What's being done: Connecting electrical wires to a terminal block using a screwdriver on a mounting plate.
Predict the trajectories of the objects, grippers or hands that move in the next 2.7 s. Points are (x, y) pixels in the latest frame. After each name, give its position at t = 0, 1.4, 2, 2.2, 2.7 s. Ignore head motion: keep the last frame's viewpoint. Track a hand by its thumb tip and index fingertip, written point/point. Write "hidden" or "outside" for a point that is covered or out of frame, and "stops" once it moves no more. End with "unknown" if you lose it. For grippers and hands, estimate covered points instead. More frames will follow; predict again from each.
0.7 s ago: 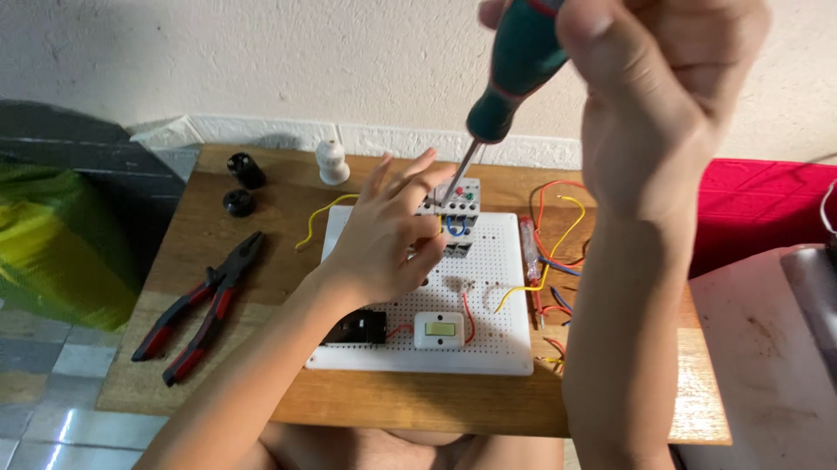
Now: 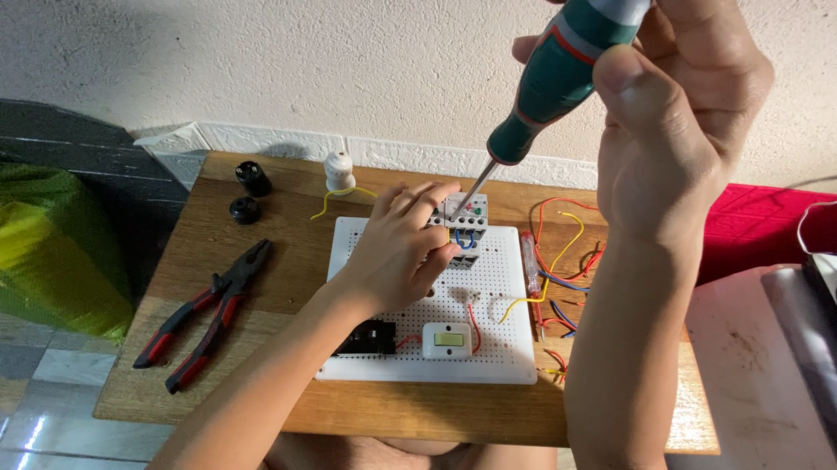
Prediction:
right hand: (614, 60)/outside (550, 90)/outside (571, 81)/outside (555, 92)/outside (517, 55)/outside

